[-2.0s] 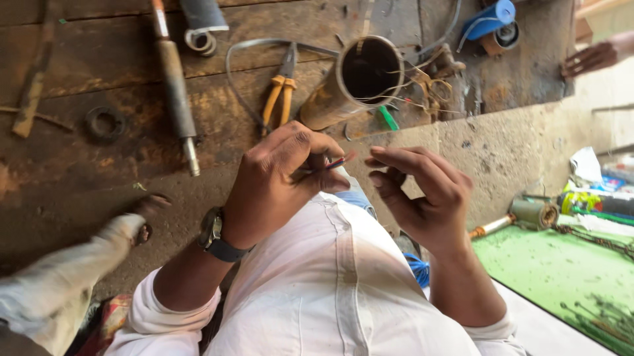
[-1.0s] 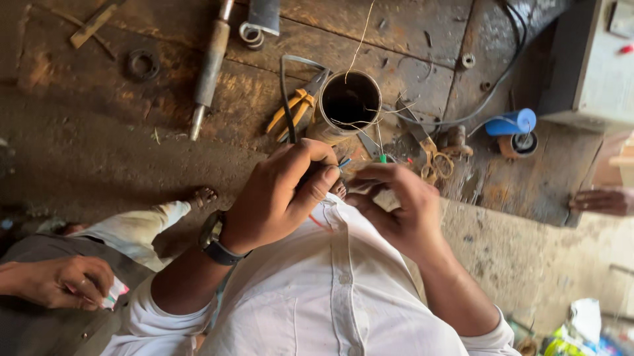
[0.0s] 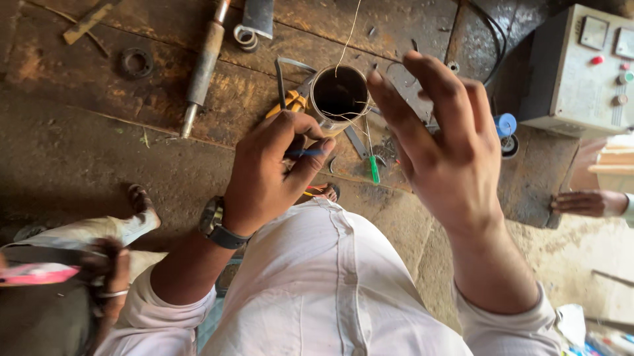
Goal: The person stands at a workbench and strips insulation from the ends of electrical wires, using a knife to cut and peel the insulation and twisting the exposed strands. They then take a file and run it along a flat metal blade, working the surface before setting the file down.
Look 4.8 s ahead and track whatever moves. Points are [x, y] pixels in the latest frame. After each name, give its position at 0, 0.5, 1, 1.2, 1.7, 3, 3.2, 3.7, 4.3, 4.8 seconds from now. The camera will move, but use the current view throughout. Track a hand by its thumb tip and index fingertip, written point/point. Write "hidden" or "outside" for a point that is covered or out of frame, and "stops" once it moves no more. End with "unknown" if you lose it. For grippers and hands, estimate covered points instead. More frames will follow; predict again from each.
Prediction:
black cable with red, yellow and blue wires: [282, 99] [293, 105] [290, 109] [286, 106] [290, 110] [294, 117] [292, 115] [292, 119] stops
left hand: [332, 146]/[316, 136] [357, 158]/[353, 137] [347, 153]/[345, 128] [346, 151]/[354, 118] [354, 156]/[349, 140] [347, 186]/[338, 167] [348, 168]/[341, 161] [354, 163]/[353, 154] [360, 167]/[357, 163] [360, 166]/[355, 161]
right hand: [400, 115]/[383, 88] [389, 170]/[397, 158] [364, 187]/[370, 170] [368, 183]/[372, 166] [363, 184]/[362, 175] [368, 177]/[368, 174] [368, 176]/[368, 174] [364, 183]/[367, 173] [377, 174]/[384, 163] [373, 172]/[372, 161]

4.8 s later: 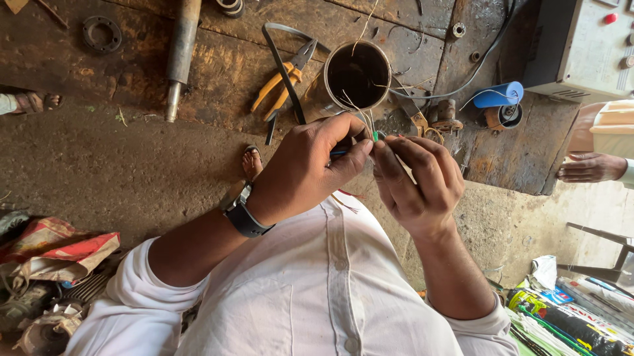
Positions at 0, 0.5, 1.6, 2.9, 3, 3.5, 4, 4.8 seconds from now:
right hand: [379, 152]/[380, 142] [370, 146]/[377, 139] [389, 144]/[380, 137] [384, 145]/[389, 131] [373, 153]/[381, 141] [369, 156]/[389, 140] [385, 148]/[394, 135] [375, 147]/[369, 147]

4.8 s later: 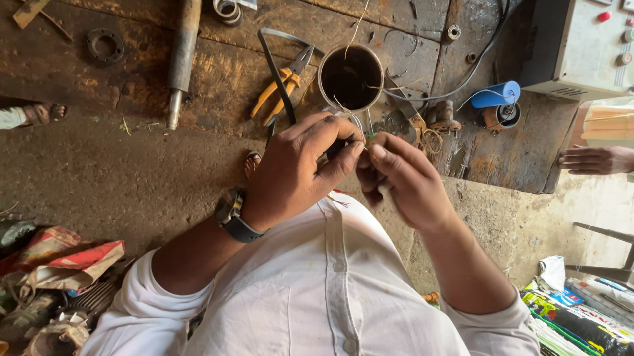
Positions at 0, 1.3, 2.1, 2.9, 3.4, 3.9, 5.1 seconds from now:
black cable with red, yellow and blue wires: [286, 101] [287, 102] [285, 100] [286, 99] [287, 98] [261, 75] [279, 105]
left hand: [358, 147]/[352, 138] [358, 148]/[351, 138] [353, 148]/[348, 139] [360, 147]/[352, 139] [360, 147]/[353, 138] [329, 147]/[323, 139] [273, 105]/[264, 94]
right hand: [373, 149]/[368, 149] [365, 155]/[374, 146] [369, 155]/[365, 151] [369, 153]/[376, 141] [372, 157]/[370, 149] [336, 156]/[339, 150] [419, 156]/[430, 125]

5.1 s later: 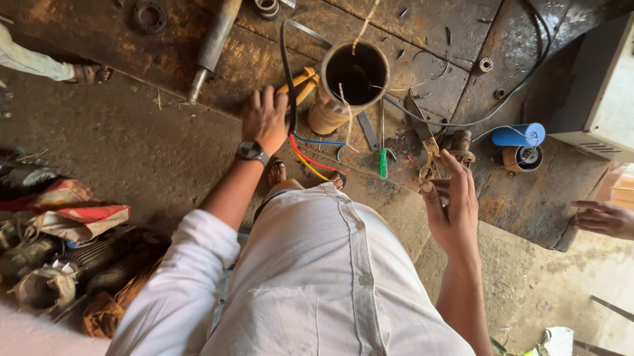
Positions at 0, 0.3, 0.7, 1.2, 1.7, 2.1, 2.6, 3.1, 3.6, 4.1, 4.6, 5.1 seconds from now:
black cable with red, yellow and blue wires: [292, 104] [292, 104] [283, 36] [305, 122] [266, 122] [230, 93] [247, 104] [253, 94] [257, 93] [261, 96] [262, 94] [260, 91]
orange-handled pliers: [302, 82] [292, 81] [252, 104] [336, 163] [305, 150] [386, 194] [405, 186] [405, 178] [407, 169] [402, 191] [395, 193] [405, 176]
left hand: [295, 104]/[288, 92] [287, 81]/[281, 83] [242, 153]/[250, 122] [293, 206]/[295, 174] [299, 201]/[286, 184] [291, 159]/[281, 135] [325, 129]/[328, 119] [338, 122]/[337, 117] [352, 125]/[343, 115] [362, 123]/[347, 122] [363, 119]/[348, 118] [361, 117]/[351, 113]
right hand: [427, 182]/[445, 153] [422, 194]/[434, 169] [371, 243]/[404, 174] [325, 204]/[361, 152] [344, 185]/[356, 141] [385, 212]/[407, 213] [401, 203]/[414, 180] [399, 183]/[408, 156] [410, 179]/[425, 156] [425, 210]/[406, 184] [412, 218]/[401, 185] [419, 176]/[430, 143]

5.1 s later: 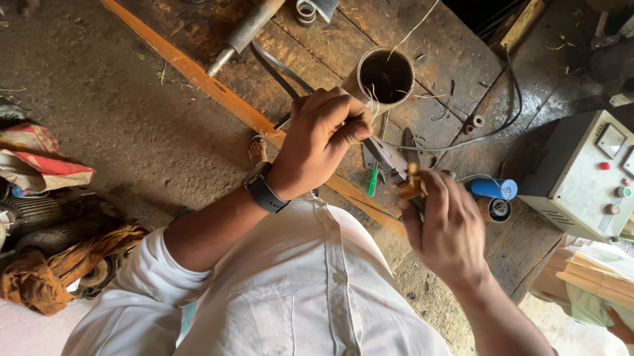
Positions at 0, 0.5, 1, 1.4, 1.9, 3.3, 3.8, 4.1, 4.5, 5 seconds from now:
black cable with red, yellow and blue wires: [281, 81] [282, 86] [271, 79] [257, 71] stops
orange-handled pliers: [406, 178] [406, 175] [420, 199] [420, 192] [421, 166] [395, 142] stops
black tape roll: [306, 17] [306, 17] [306, 17] [306, 17] [306, 17] [306, 17] [317, 38] [315, 43] [281, 56] [351, 192]
left hand: [368, 129]/[361, 122] [365, 134]/[356, 129] [350, 140]/[337, 134] [342, 66]/[346, 46] [427, 95]/[433, 90] [354, 36]/[357, 36] [312, 39]/[325, 26] [319, 49]/[318, 38] [262, 72]/[273, 56] [319, 194]/[331, 185]
right hand: [404, 201]/[421, 172] [401, 204]/[422, 167] [403, 223]/[402, 205] [405, 205]/[420, 201] [406, 173]/[427, 170] [367, 154]/[400, 128] [385, 233]/[413, 221] [377, 258]/[397, 249] [384, 229]/[404, 220] [352, 216]/[384, 176]

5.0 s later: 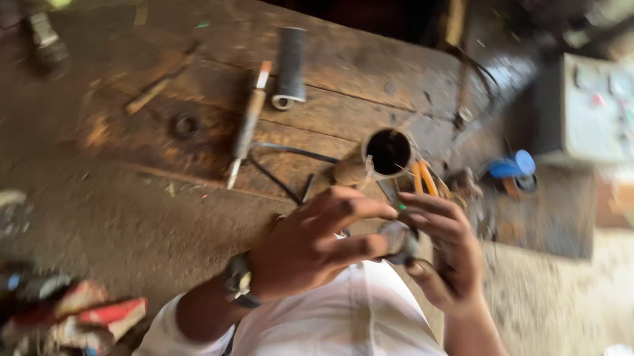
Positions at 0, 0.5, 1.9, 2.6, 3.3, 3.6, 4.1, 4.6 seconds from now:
black tape roll: [398, 242] [471, 213] [446, 198] [399, 227] [382, 249] [386, 257] [393, 248] [405, 245]
left hand: [371, 255]/[379, 246] [443, 226]/[463, 207] [434, 201]/[434, 188] [394, 226]/[395, 212] [368, 244]/[367, 227] [371, 255]/[375, 239] [374, 257]/[389, 246] [388, 252]/[401, 243]
right hand: [409, 263]/[418, 216] [469, 208]/[470, 200] [446, 209]/[434, 183] [405, 247]/[400, 224] [373, 273]/[374, 256] [385, 282]/[376, 268] [408, 280]/[390, 256] [419, 274]/[405, 252]

